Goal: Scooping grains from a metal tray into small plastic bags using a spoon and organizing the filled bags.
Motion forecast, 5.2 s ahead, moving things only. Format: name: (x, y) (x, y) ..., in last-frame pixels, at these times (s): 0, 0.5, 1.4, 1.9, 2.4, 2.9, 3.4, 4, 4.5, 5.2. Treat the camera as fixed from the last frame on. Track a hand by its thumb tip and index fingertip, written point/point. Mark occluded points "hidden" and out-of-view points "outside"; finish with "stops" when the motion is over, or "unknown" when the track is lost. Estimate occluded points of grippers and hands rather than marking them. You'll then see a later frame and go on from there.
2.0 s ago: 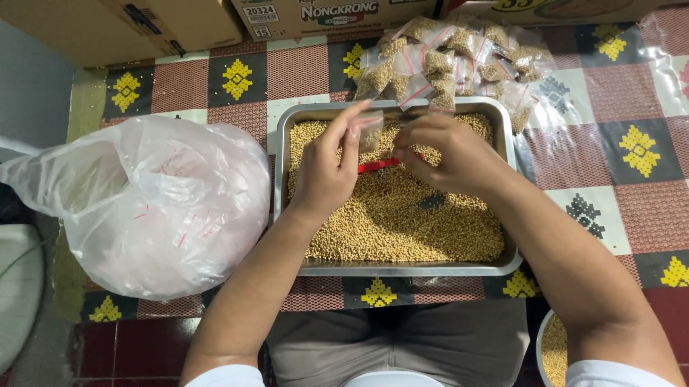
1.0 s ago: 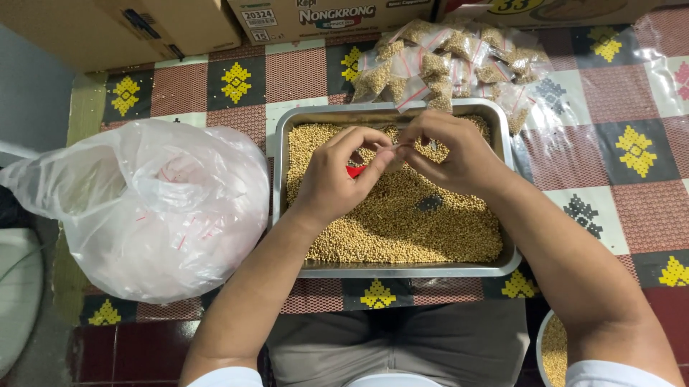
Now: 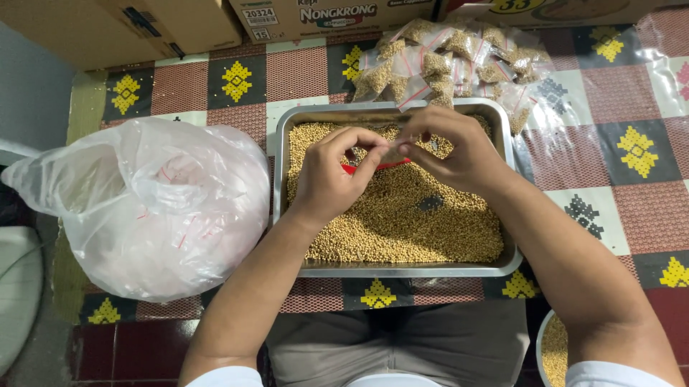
small clear zip bag: (391, 152) (391, 142) (415, 38) stops
small clear zip bag: hidden hidden hidden hidden hidden (100, 245) (333, 178) (399, 126) (390, 138) (395, 145)
left hand: (383, 151)/(383, 146) (384, 157)/(386, 140) (320, 178)/(294, 179) (212, 224)/(187, 198) (171, 218)/(163, 198) (81, 248)/(65, 244) (304, 177)/(290, 167) (387, 129)/(385, 122) (390, 152)/(388, 142) (386, 147)/(380, 141)
right hand: (400, 153)/(400, 145) (410, 141)/(414, 121) (436, 109)/(435, 99) (433, 110)/(431, 102) (432, 110)/(430, 104) (430, 112)/(429, 106) (425, 118)/(424, 110) (407, 151)/(416, 123) (407, 142)/(405, 133) (401, 157)/(400, 129)

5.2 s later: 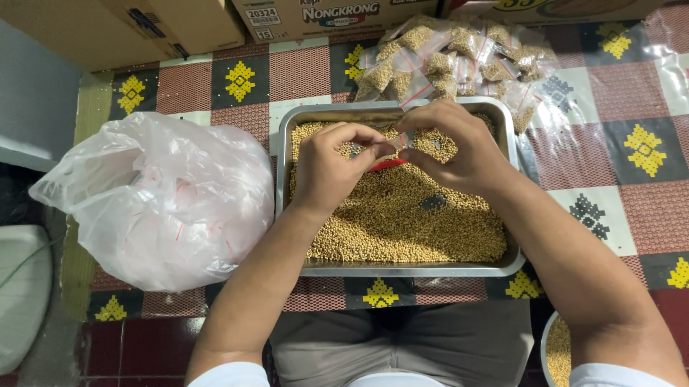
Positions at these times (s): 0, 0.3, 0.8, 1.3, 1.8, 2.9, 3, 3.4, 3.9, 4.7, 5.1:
red plastic spoon: (382, 164) (382, 164) (382, 164) (382, 164) (382, 164) (382, 164) (382, 164) (370, 172) (374, 146) (378, 182) (377, 190)
small clear zip bag: (396, 144) (389, 144) (391, 140) (378, 141) (380, 139) (380, 147) (376, 141) (349, 112) (326, 101) stops
left hand: (387, 146)/(382, 140) (391, 150)/(374, 120) (395, 153)/(392, 136) (385, 156)/(386, 114) (382, 154)/(387, 112) (389, 155)/(387, 128) (386, 145)/(380, 126) (366, 120)/(349, 96) (345, 107)/(321, 88) (348, 110)/(319, 86) (352, 114)/(325, 89)
right hand: (403, 156)/(402, 128) (400, 162)/(400, 146) (400, 157)/(400, 142) (404, 161)/(383, 132) (404, 161)/(387, 131) (402, 155)/(399, 144) (400, 150)/(400, 131) (405, 173)/(400, 164) (412, 140)/(402, 128) (407, 169)/(394, 166) (406, 173)/(396, 172)

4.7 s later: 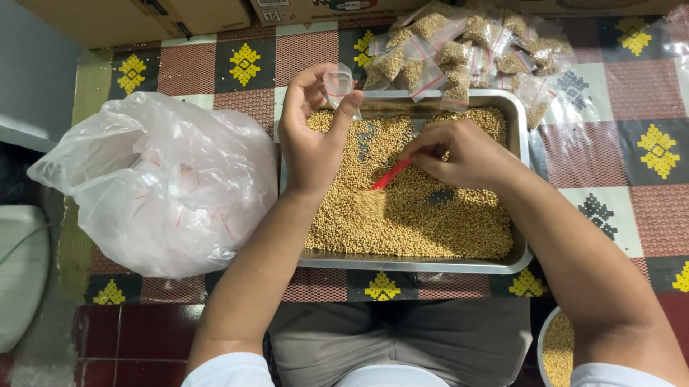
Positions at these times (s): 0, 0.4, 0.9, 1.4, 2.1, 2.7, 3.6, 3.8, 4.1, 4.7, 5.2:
red plastic spoon: (394, 172) (391, 180) (406, 153) (418, 179) (414, 155) (457, 97) (403, 144) (410, 167) (421, 158) (428, 119) (418, 128)
small clear zip bag: (337, 87) (342, 86) (347, 90) (351, 92) (366, 108) (376, 127) (356, 106) (358, 107) (365, 112) (375, 133) (361, 101)
left hand: (361, 97)/(332, 70) (365, 100)/(338, 74) (369, 103)/(342, 75) (372, 105)/(344, 74) (380, 115)/(369, 93) (396, 146)/(387, 109) (377, 113)/(355, 87) (378, 114)/(357, 88) (386, 125)/(366, 97) (385, 142)/(382, 116) (369, 104)/(366, 78)
right hand: (417, 161)/(403, 157) (416, 165)/(406, 163) (428, 119)/(420, 127) (416, 144)/(419, 157) (434, 114)/(427, 130) (507, 64)/(489, 80) (434, 121)/(426, 127) (423, 135)/(420, 150) (439, 113)/(434, 133) (455, 113)/(454, 108) (448, 103)/(442, 110)

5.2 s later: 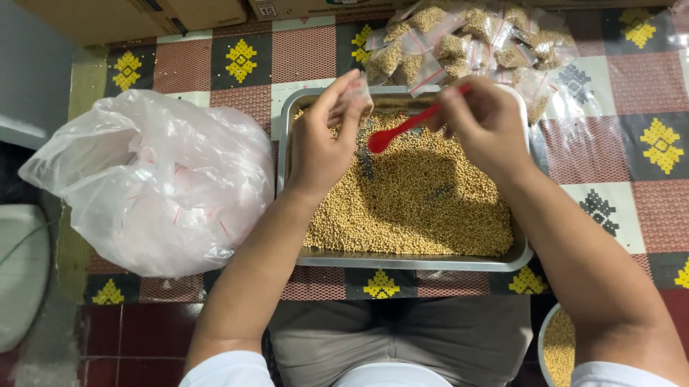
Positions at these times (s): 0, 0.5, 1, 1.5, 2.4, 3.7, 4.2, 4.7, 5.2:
red plastic spoon: (412, 121) (369, 157) stops
small clear zip bag: (356, 96) (391, 133) (407, 127) (402, 138) (394, 137) (419, 66) stops
small clear zip bag: hidden hidden hidden hidden hidden hidden hidden (123, 178) (361, 147)
left hand: (364, 98)/(361, 72) (385, 126)/(396, 87) (401, 145)/(398, 122) (400, 143)/(401, 133) (388, 132)/(388, 136) (180, 153)/(172, 169) (203, 208)/(183, 204) (118, 204)/(120, 191) (350, 157)/(345, 142)
right hand: (444, 96)/(439, 104) (411, 131)/(414, 122) (423, 127)/(429, 125) (413, 143)/(411, 131) (408, 157)/(402, 144) (454, 90)/(464, 67) (447, 93)/(451, 77) (446, 96)/(450, 83) (421, 118)/(419, 112)

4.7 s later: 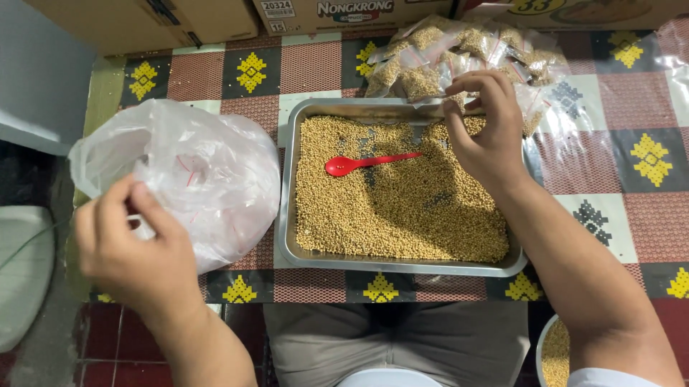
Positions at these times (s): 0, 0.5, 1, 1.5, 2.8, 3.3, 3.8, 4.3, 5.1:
red plastic spoon: (370, 161) (370, 161) (370, 161) (370, 161) (370, 161) (382, 154) (382, 149) (405, 174) (429, 115)
small clear zip bag: (144, 175) (367, 152) (396, 140) (407, 151) (370, 136) (361, 128) (354, 126) (356, 128) (371, 146)
left hand: (138, 199)/(141, 187) (357, 161)/(353, 147) (401, 158)/(391, 127) (394, 157)/(392, 149) (385, 146)/(378, 122) (378, 135)/(369, 107) (371, 128)/(362, 102) (379, 135)/(365, 106) (379, 153)/(380, 129)
right hand: (447, 109)/(451, 97) (423, 128)/(421, 123) (417, 141)/(414, 128) (408, 160)/(413, 136) (412, 149)/(407, 136) (417, 158)/(416, 152) (411, 162)/(400, 150) (428, 155)/(421, 155) (476, 104)/(464, 105)

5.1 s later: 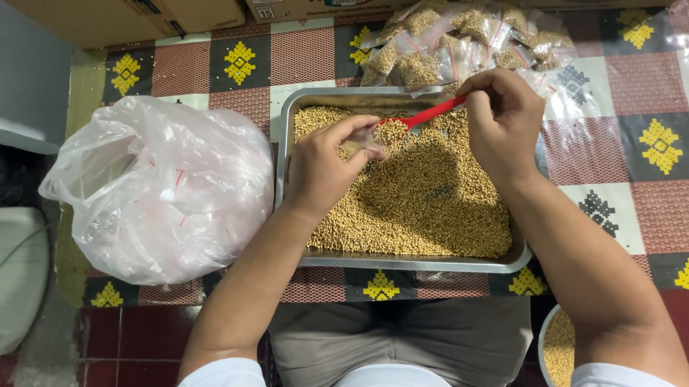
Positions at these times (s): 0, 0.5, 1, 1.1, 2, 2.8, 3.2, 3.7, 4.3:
red plastic spoon: (428, 113) (429, 116) (428, 124) (426, 124) (407, 152) (439, 105) (444, 105) (402, 144) (396, 146)
small clear zip bag: (366, 141) (370, 143) (370, 143) (369, 142) (373, 135) (372, 134) (370, 130) (367, 119) (392, 137)
left hand: (375, 148)/(376, 122) (377, 152)/(381, 126) (373, 150)/(379, 123) (375, 152)/(377, 122) (389, 151)/(374, 115) (382, 147)/(377, 118) (380, 144)/(375, 119) (366, 126)/(373, 104) (388, 147)/(401, 126)
right hand: (478, 93)/(465, 94) (441, 114)/(432, 112) (439, 123)/(431, 122) (436, 124)/(429, 124) (412, 141)/(410, 147) (457, 97)/(448, 95) (465, 96)/(454, 99) (412, 146)/(418, 140) (409, 144)/(409, 128)

